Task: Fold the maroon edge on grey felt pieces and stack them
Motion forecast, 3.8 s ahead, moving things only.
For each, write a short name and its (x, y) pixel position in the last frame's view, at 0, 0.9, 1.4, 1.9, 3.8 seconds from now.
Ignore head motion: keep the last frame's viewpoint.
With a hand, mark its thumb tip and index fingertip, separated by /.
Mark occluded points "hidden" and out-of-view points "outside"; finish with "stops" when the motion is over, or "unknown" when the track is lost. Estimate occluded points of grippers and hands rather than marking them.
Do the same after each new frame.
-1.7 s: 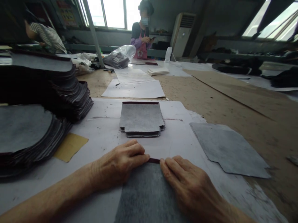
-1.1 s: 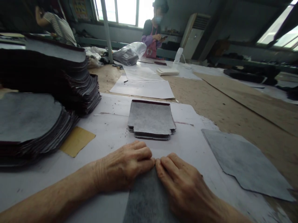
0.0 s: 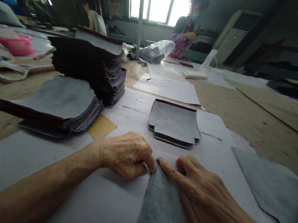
grey felt piece with maroon edge: (163, 198) (164, 179) (172, 177) (183, 175) (168, 120)
grey felt piece with maroon edge: (272, 189) (272, 189) (272, 189) (272, 189) outside
left hand: (144, 166)/(150, 177) (148, 173)/(156, 176) (162, 163)/(159, 165) (171, 150)/(162, 157) outside
right hand: (183, 180)/(160, 160) (187, 172)/(185, 176) unknown

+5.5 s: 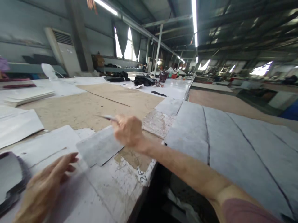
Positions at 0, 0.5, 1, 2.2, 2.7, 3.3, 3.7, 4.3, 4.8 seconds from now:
grey felt piece with maroon edge: (109, 118) outside outside outside outside outside outside outside outside
right hand: (115, 119)/(118, 123) outside outside outside (47, 213)/outside (59, 206)/(51, 211) (71, 200)/(52, 214) (71, 197)/(54, 205) (35, 222)/outside

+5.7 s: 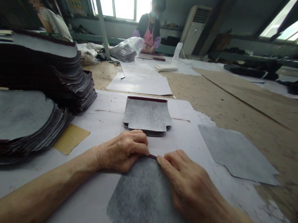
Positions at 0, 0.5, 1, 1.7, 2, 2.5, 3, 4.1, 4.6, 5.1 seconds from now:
grey felt piece with maroon edge: (145, 192) (144, 189) (143, 186) (144, 184) (144, 185) (145, 186) (145, 187) (137, 183) (144, 175) (152, 166)
left hand: (140, 151)/(148, 159) (134, 153)/(146, 160) (135, 147)/(143, 152) (128, 161)/(130, 167) (128, 163)/(124, 170) (130, 161)/(134, 163) (131, 162)/(127, 168) (146, 165)/(150, 156) (139, 155)/(142, 157) (135, 152)/(132, 157)
right hand: (175, 169)/(159, 162) (166, 166)/(153, 162) (160, 165)/(146, 162) (156, 164)/(136, 147) (154, 163)/(134, 145) (160, 161)/(143, 149) (156, 165)/(135, 147) (155, 161)/(154, 167) unknown

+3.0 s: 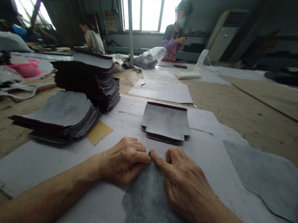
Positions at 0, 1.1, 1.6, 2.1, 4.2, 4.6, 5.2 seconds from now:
grey felt piece with maroon edge: (156, 193) (148, 190) (158, 184) (169, 178) (165, 120) stops
grey felt piece with maroon edge: (267, 177) (267, 177) (267, 177) (267, 177) outside (168, 208) (171, 220)
left hand: (146, 163)/(142, 169) (161, 170)/(165, 162) (156, 158)/(157, 161) (154, 154)/(149, 159) (189, 161)/(187, 152) (167, 182)/(174, 171) (171, 176)/(184, 183)
right hand: (170, 173)/(150, 150) (169, 168)/(168, 175) unknown

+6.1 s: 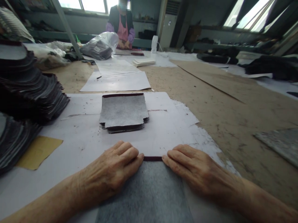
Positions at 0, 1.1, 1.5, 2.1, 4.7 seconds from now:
grey felt piece with maroon edge: (145, 192) (135, 195) (126, 196) (113, 192) (132, 144)
left hand: (136, 166)/(147, 159) (136, 165)/(145, 161) (112, 160)/(129, 160) (106, 162)/(122, 159) (91, 141)/(100, 141)
right hand: (174, 166)/(162, 160) (152, 167)/(143, 165) (153, 166)/(137, 158) (131, 170)/(124, 166) (172, 129)/(182, 140)

